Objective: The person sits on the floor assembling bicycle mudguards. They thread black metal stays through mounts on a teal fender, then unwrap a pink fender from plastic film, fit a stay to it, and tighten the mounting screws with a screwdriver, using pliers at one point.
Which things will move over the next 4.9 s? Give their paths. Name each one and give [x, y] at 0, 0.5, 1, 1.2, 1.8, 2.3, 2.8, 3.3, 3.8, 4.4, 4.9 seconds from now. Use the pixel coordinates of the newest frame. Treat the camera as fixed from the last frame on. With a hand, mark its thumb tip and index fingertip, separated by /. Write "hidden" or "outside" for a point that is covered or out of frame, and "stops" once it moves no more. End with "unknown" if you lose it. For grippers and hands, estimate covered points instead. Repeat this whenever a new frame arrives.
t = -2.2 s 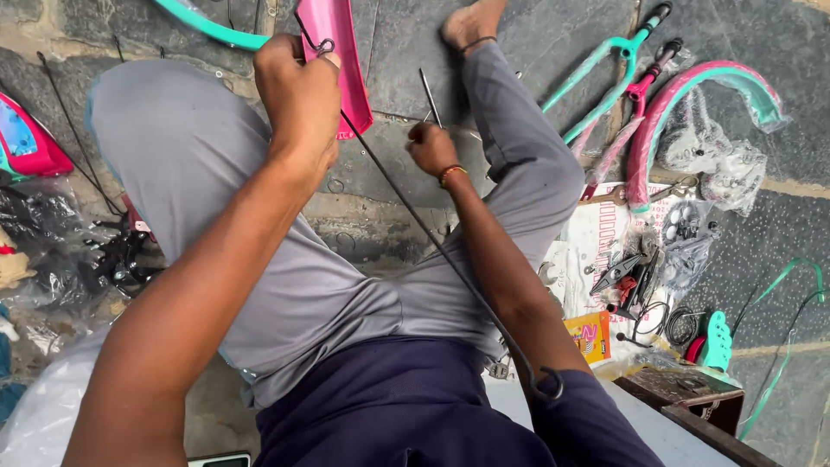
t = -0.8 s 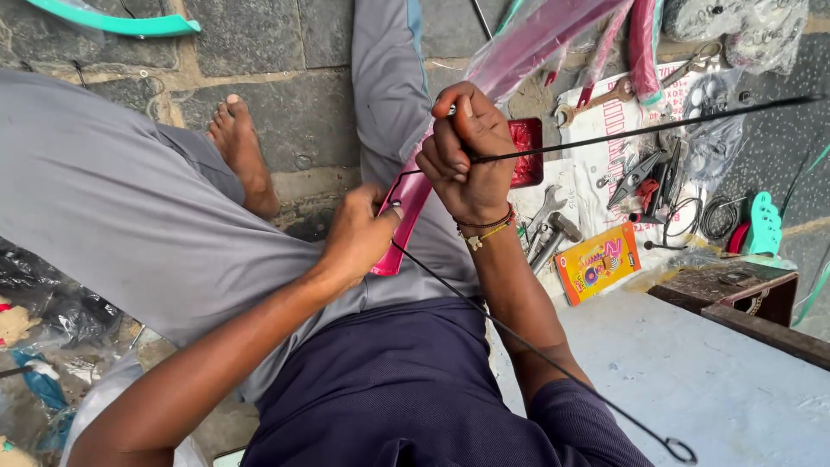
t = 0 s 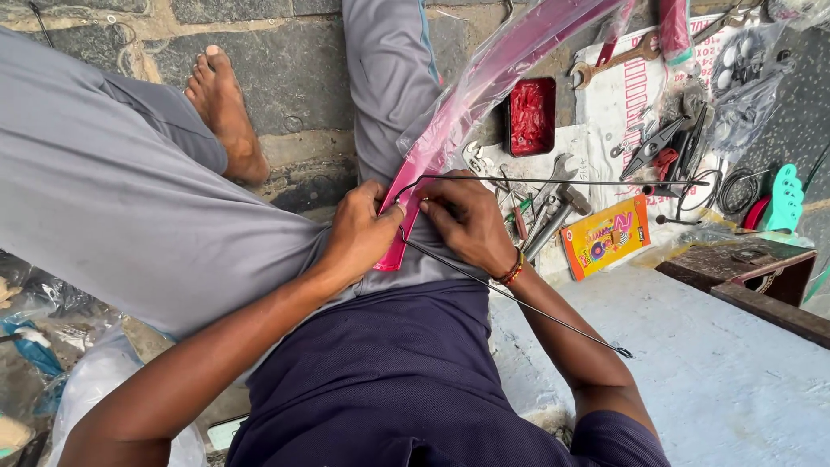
pink fender in plastic film: [482, 84] [488, 85] [486, 78] [483, 75] [488, 75] [483, 70] [489, 73] [488, 59] [491, 62] [483, 53] [495, 45]
right hand: [425, 205]/[421, 193] [408, 209]/[407, 201] [408, 210]/[404, 199] [402, 209]/[404, 196] [412, 215]/[403, 198] [401, 212]/[405, 198] [404, 212]/[405, 199] [402, 209]/[402, 195] [411, 209]/[402, 188] [403, 209]/[402, 194] [403, 209]/[402, 193]

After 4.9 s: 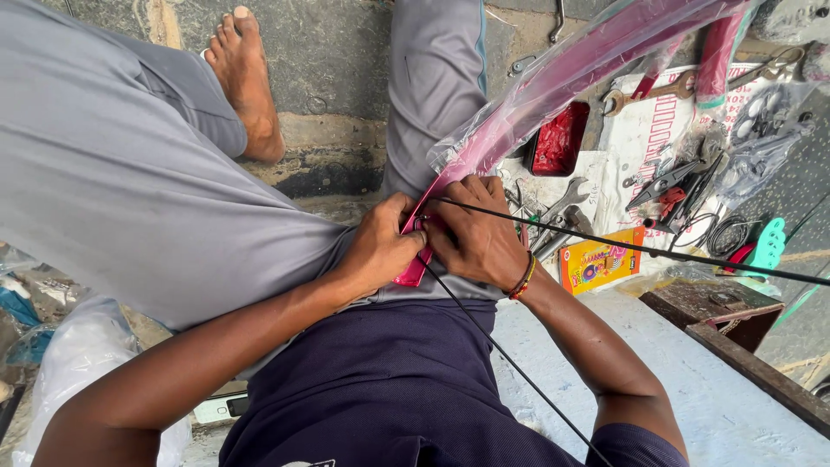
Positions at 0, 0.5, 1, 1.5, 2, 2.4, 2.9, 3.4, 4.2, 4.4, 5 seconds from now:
pink fender in plastic film: [558, 78] [549, 83] [564, 83] [552, 77] [554, 88] [538, 104] [537, 145] [457, 149] [398, 150] [387, 155] [313, 5]
black metal fender stay: [423, 221] [422, 221] [425, 219] [419, 219] [434, 232] [426, 246] [429, 302] [404, 333] [355, 337] [332, 286] [364, 204]
small silver screw with nut: hidden hidden [426, 217] [428, 219] [430, 222] [418, 235] [429, 293] [402, 323] hidden hidden hidden
left hand: [420, 234]/[418, 216] [424, 235]/[416, 216] [426, 243]/[416, 216] [425, 245]/[418, 221] [448, 247]/[430, 220] [448, 251]/[433, 228] [375, 296]/[374, 275] [397, 290]/[397, 263] [357, 349]/[365, 333] [349, 320]/[353, 302] [194, 114]/[174, 93]
right hand: [427, 229]/[429, 212] [427, 225]/[434, 212] [428, 230]/[430, 214] [427, 226]/[427, 210] [495, 279]/[539, 166] [513, 253]/[448, 184] [514, 265]/[442, 244] [501, 276]/[434, 256] [421, 236]/[327, 217] [523, 194]/[468, 169] [481, 204]/[481, 201]

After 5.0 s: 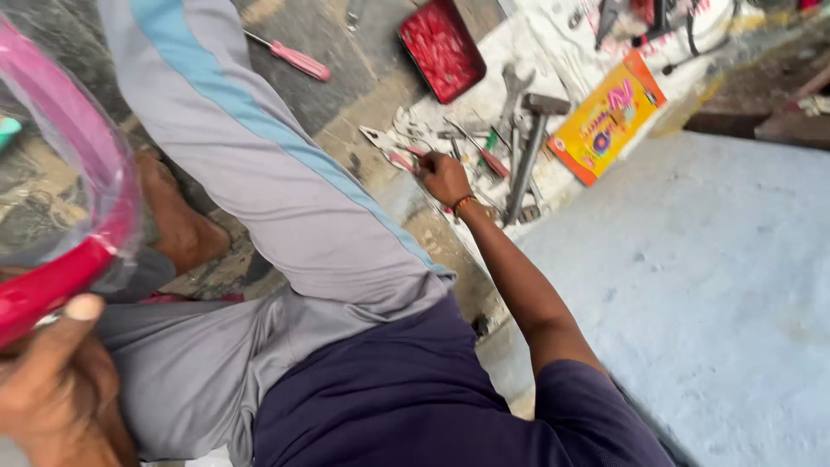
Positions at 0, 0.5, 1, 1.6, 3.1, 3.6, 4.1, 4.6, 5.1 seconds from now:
pink fender in plastic film: [104, 169] [208, 216] [116, 252] [135, 262] [167, 252] [148, 255] [149, 264] [157, 263] [156, 268]
black metal fender stay: [185, 333] [175, 265] [111, 201] [84, 192] [131, 202] [113, 204] [112, 211] stops
screwdriver with pink handle: [272, 47] [278, 191] [287, 396] outside [276, 405] outside [214, 462] [267, 433] outside
small silver screw with nut: hidden hidden [181, 259] [171, 278] [212, 253] [187, 265] [190, 271] [207, 261] [200, 271]
left hand: [80, 323]/[55, 320] [244, 278]/[211, 263] [197, 255]/[165, 250] [192, 259]/[162, 261] [207, 265]/[186, 263] [193, 271]/[167, 270] [191, 271]/[165, 271] [201, 268]/[168, 260] [200, 275]/[174, 278]
right hand: [424, 174]/[425, 170] [348, 114]/[354, 102] [416, 377]/[420, 337] [413, 412]/[379, 396] [446, 380]/[451, 364] [415, 409]/[408, 407] [409, 418]/[416, 381] [441, 407]/[452, 383] [416, 417]/[418, 400]

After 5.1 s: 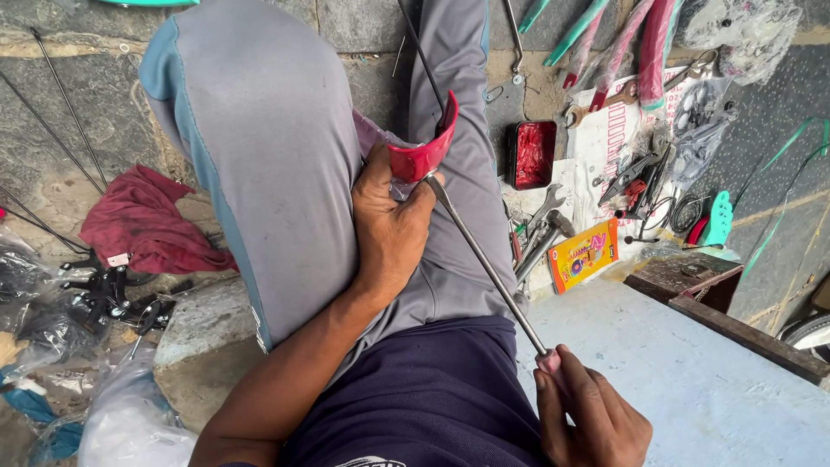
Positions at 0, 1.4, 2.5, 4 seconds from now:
pink fender in plastic film: [410, 153] [400, 148] [392, 147] [642, 101]
black metal fender stay: [438, 97] [432, 92] [423, 92] [464, 221]
screwdriver with pink handle: [519, 315] [504, 313] [507, 307] [623, 138]
small silver screw with nut: [429, 176] [419, 173] [414, 176] [470, 208]
left hand: [435, 179]/[431, 169] [416, 181]/[421, 162] [411, 179]/[415, 151] [491, 256]/[477, 169]
right hand: [541, 365]/[560, 348] [542, 375]/[537, 362] [542, 365]/[521, 358] [647, 110]/[638, 51]

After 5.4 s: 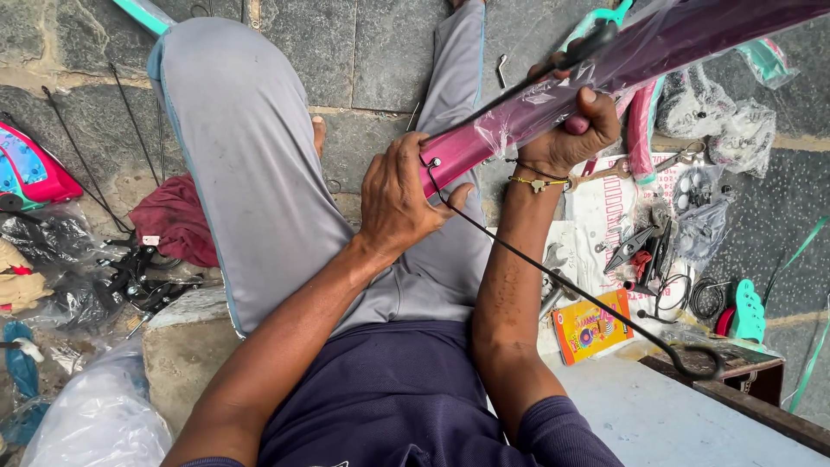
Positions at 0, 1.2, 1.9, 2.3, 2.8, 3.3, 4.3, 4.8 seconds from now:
pink fender in plastic film: [590, 78] [574, 80] [562, 81] [493, 114] [378, 132] [382, 130] [372, 112] [369, 110]
black metal fender stay: [432, 175] [415, 196] [408, 197] [421, 220] [363, 170] [414, 117] [406, 97] [403, 90]
screwdriver with pink handle: [575, 126] [550, 131] [543, 135] [523, 124] [494, 200] [467, 270] [456, 274] [449, 286]
small silver screw with nut: [434, 162] [420, 188] [412, 188] [426, 214] [413, 190] [400, 165] [392, 145] [386, 149]
left hand: [474, 187]/[423, 133] [453, 231]/[415, 157] [451, 217]/[389, 142] [381, 214]/[400, 162] [399, 202]/[408, 190] [404, 168]/[396, 140] [389, 147]/[395, 126] [384, 145]/[392, 123]
right hand: [587, 98]/[586, 49] [558, 106]/[564, 51] [548, 110]/[556, 55] [526, 98]/[509, 59] [392, 143]/[366, 159] [484, 320]/[493, 295] [485, 331]/[497, 304] [482, 332]/[475, 329]

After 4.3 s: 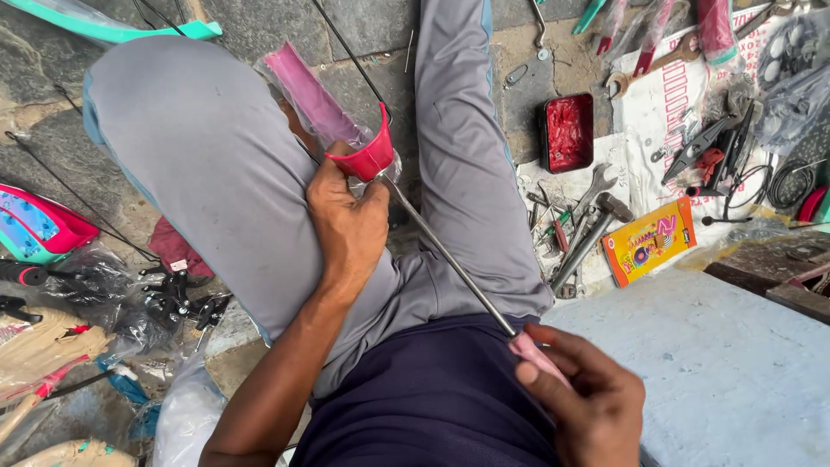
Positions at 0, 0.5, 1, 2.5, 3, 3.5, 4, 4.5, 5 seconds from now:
pink fender in plastic film: [350, 143] [345, 143] [354, 137] [355, 138] [344, 139] [347, 139] [348, 143] [342, 136] [377, 149]
black metal fender stay: [385, 110] [378, 105] [385, 119] [379, 119] [368, 123] [356, 114] [362, 120] [364, 112] [369, 154]
screwdriver with pink handle: [486, 304] [482, 310] [478, 312] [478, 329] [465, 319] [462, 326] [468, 325] [470, 334] [583, 200]
small silver screw with nut: [383, 178] [378, 180] [380, 178] [372, 177] [363, 179] [358, 173] [364, 175] [362, 172] [382, 195]
left hand: [381, 176]/[381, 153] [374, 177]/[376, 153] [380, 176]/[372, 157] [369, 184]/[363, 157] [363, 189]/[350, 155] [355, 183]/[337, 141] [367, 186]/[342, 143] [358, 185]/[344, 148] [383, 204]/[376, 186]
right hand: [528, 368]/[537, 334] [525, 364]/[517, 353] [505, 385]/[514, 348] [527, 409]/[527, 363] [496, 405]/[505, 362] [498, 406]/[513, 362] [500, 406]/[518, 360] [504, 425]/[525, 376] [583, 237]/[585, 229]

